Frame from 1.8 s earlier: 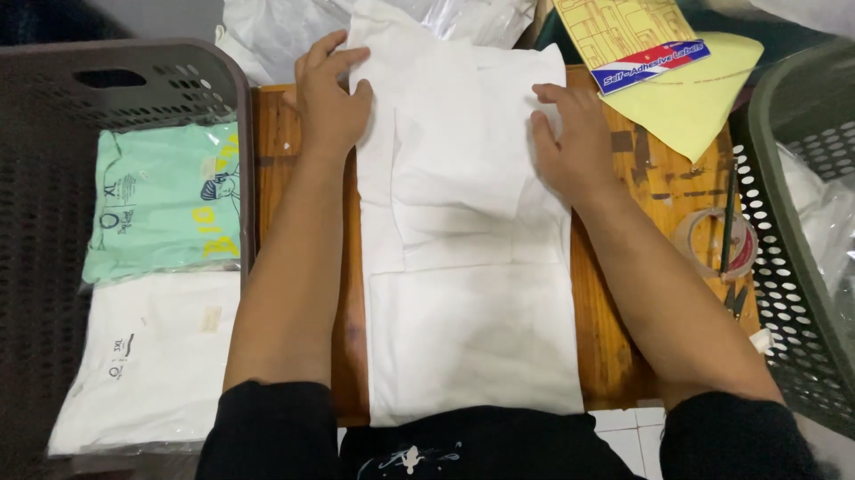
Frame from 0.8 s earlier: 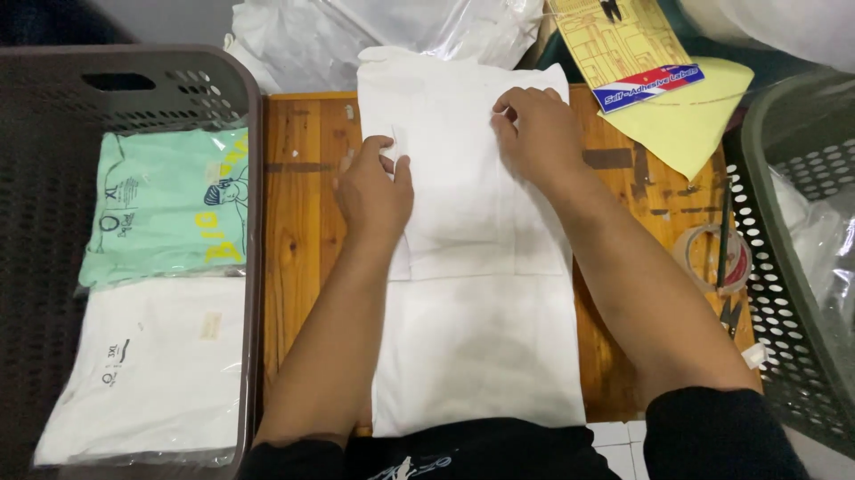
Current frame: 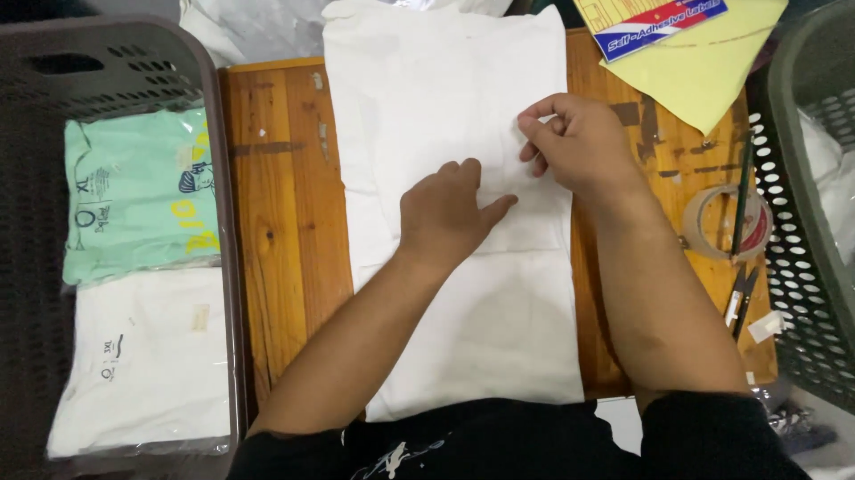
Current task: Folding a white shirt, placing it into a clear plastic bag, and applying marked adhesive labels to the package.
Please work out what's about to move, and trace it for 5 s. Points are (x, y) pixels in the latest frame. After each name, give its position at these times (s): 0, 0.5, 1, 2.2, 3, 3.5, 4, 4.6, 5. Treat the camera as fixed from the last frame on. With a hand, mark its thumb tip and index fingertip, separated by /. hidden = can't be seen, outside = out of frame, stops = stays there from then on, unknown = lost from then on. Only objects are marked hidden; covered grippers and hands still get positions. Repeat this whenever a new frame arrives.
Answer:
white shirt: (457, 213) (460, 205) (463, 203) (467, 203) (470, 203) (458, 250) (460, 257) (459, 229) (456, 225)
left hand: (504, 200)/(474, 192) (466, 172)/(466, 176) (477, 161)/(458, 164) (450, 168)/(461, 170) (479, 213)/(497, 204) (386, 321)/(384, 291) (397, 314)/(370, 258) (394, 308)/(381, 281) (396, 306)/(368, 280)
right hand: (527, 124)/(521, 121) (482, 140)/(483, 141) (468, 182)/(468, 148) (491, 150)/(486, 144) (523, 125)/(527, 109) (535, 323)/(535, 270) (533, 313)/(553, 249) (531, 302)/(551, 250) (543, 295)/(554, 246)

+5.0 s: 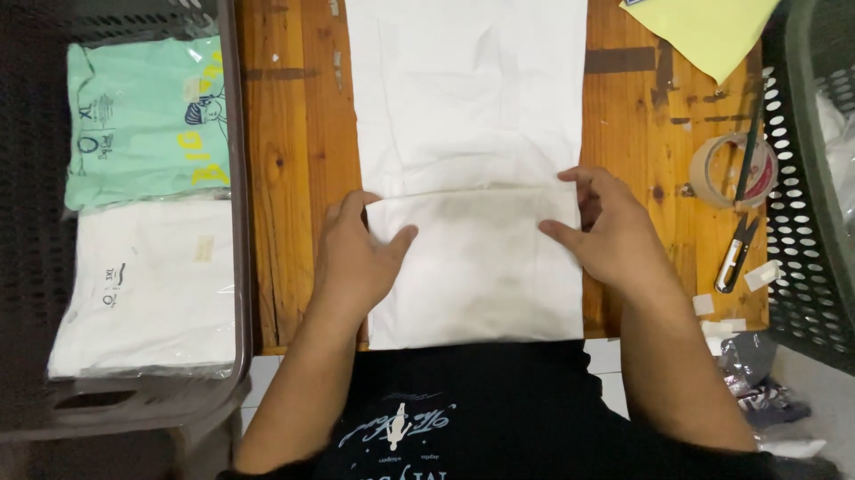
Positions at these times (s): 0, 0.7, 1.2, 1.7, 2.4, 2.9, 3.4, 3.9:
white shirt: (470, 153) (469, 157) (477, 161) (483, 224) (481, 309) (480, 295) (494, 241) (485, 201)
left hand: (407, 229)/(379, 205) (396, 185)/(385, 158) (396, 173)/(393, 128) (389, 234)/(400, 218) (395, 349)/(393, 334) (401, 315)/(395, 278) (400, 269)/(405, 234) (399, 197)/(397, 181)
right hand: (551, 230)/(565, 183) (547, 181)/(549, 144) (571, 182)/(575, 115) (611, 237)/(594, 226) (598, 405)/(576, 306) (567, 298)/(558, 277) (602, 244)/(584, 212) (592, 176)/(567, 157)

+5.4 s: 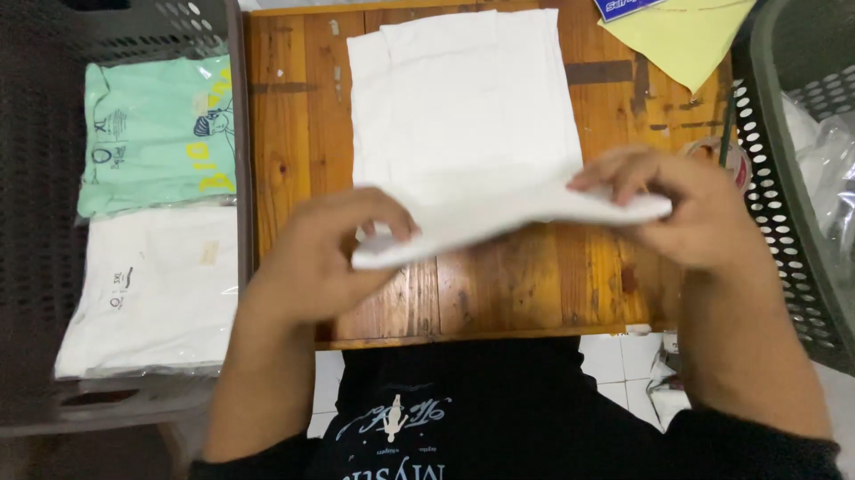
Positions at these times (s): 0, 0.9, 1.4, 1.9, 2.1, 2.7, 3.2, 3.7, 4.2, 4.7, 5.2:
white shirt: (470, 153) (469, 193) (466, 154) (460, 137) (459, 139) (459, 139) (458, 138) (459, 141) (461, 144) (459, 175) (450, 176)
left hand: (405, 257)/(408, 245) (397, 162)/(382, 158) (386, 115)/(366, 100) (410, 171)/(398, 145) (399, 181)/(405, 170) (399, 173)/(368, 116) (404, 173)/(370, 97) (402, 179)/(380, 118) (406, 194)/(406, 165) (390, 275)/(423, 283) (410, 245)/(415, 237)
right hand: (613, 213)/(612, 212) (550, 165)/(583, 146) (553, 132)/(562, 123) (517, 155)/(529, 96) (527, 158)/(529, 109) (535, 155)/(551, 109) (529, 164)/(538, 135) (525, 198)/(529, 155) (553, 226)/(540, 207) (537, 290)/(536, 273) (532, 284)/(521, 248)

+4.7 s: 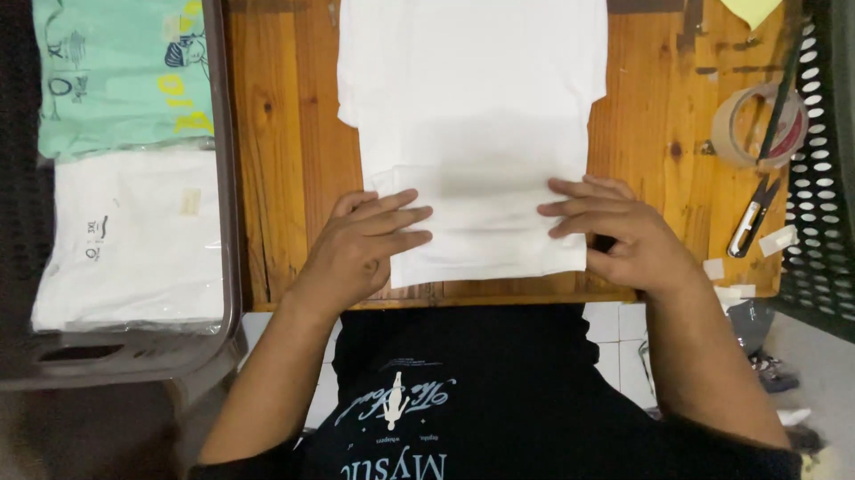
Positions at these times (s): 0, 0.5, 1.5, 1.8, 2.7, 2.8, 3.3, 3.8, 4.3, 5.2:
white shirt: (476, 120) (469, 117) (476, 151) (477, 129) (466, 79) stops
dark green pencil: (780, 96) (780, 96) (780, 96) (780, 96) (788, 77) (787, 71) outside outside outside outside
yellow backing sheet: (752, 11) (752, 11) (752, 11) (752, 11) (752, 11) (752, 11) outside outside outside outside
left hand: (392, 235)/(429, 245) (416, 202)/(423, 192) (435, 153)/(431, 107) (477, 188)/(481, 181) (461, 173)/(471, 151) (459, 166)/(472, 144) (455, 149)/(468, 130) (460, 155)/(473, 130) (459, 160)/(473, 138) (461, 158)/(473, 138)
right hand: (554, 256)/(555, 237) (552, 250)/(542, 209) (498, 173)/(490, 140) (499, 162)/(495, 130) (766, 114)/(800, 87) (773, 110)/(796, 87) outside outside outside outside

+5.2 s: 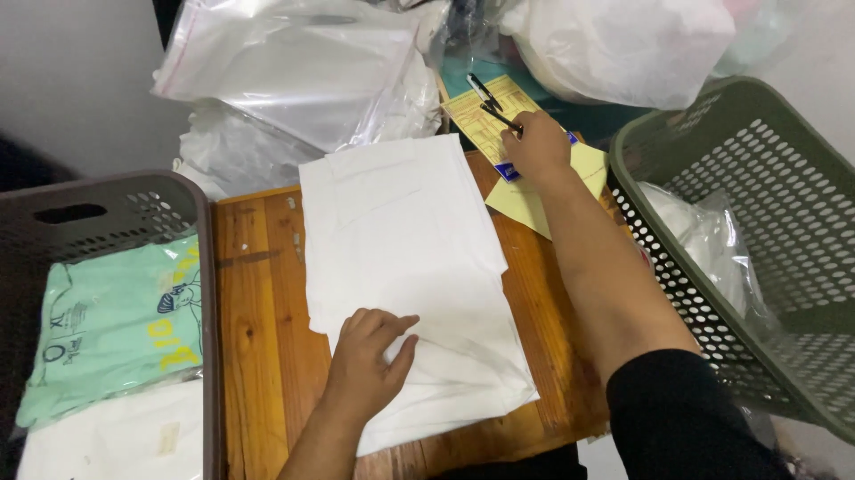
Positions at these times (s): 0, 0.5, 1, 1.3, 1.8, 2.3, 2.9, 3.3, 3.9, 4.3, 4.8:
dark green pencil: (513, 127) (495, 96) (490, 85) (490, 92) (494, 144) (621, 151) (611, 246) (511, 317) (533, 277) (546, 290) (449, 389)
pack of self-adhesive labels: (505, 125) (499, 124) (497, 118) (495, 118) (512, 109) (506, 112) (405, 315) (420, 377) (432, 330) (438, 332) (424, 312)
black and clear pen: (484, 92) (484, 92) (481, 75) (481, 65) (481, 65) hidden hidden hidden hidden hidden hidden
left hand: (414, 338)/(420, 321) (415, 331)/(424, 316) (415, 329)/(423, 316) (413, 329)/(421, 316) (414, 336)/(423, 320) (399, 336)/(398, 318) (381, 350)/(372, 300) (359, 341)/(376, 322) (363, 324)/(352, 326) (374, 336)/(354, 312) (395, 334)/(414, 349)
right hand: (506, 131)/(512, 132) (491, 110)/(505, 114) (493, 100)/(504, 99) (491, 101)/(502, 73) (504, 147)/(514, 151) (589, 148)/(578, 140) (575, 225)/(570, 219) (473, 330)/(474, 304) (503, 284)/(503, 268) (498, 307)/(498, 286) (440, 391)/(430, 359)

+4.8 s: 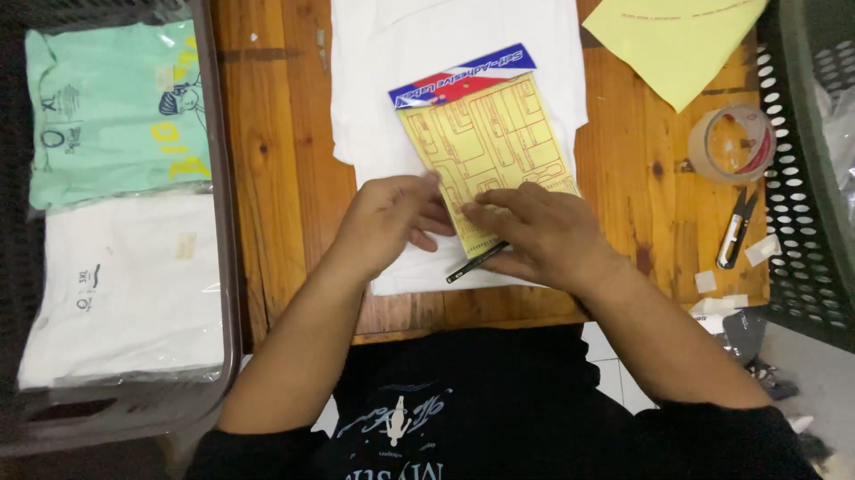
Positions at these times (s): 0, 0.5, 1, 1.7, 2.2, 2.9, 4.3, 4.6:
dark green pencil: (497, 249) (492, 246) (486, 241) (471, 251) (501, 228) (491, 263) (499, 243) (490, 233)
pack of self-adhesive labels: (488, 149) (493, 124) (496, 115) (490, 129) (470, 125) (464, 130) (447, 121) (447, 122)
left hand: (438, 177)/(454, 200) (431, 199)/(446, 177) (438, 213)/(446, 167) (434, 189)/(435, 171) (412, 179)/(417, 161) (415, 177)/(405, 169) (403, 161)/(395, 153) (407, 163)/(398, 154)
right hand: (477, 250)/(473, 214) (463, 218)/(459, 198) (456, 221)/(458, 205) (462, 217)/(461, 225) (490, 216)/(480, 200) (504, 246)/(486, 234) (498, 209)/(496, 220) (487, 199)/(494, 210)

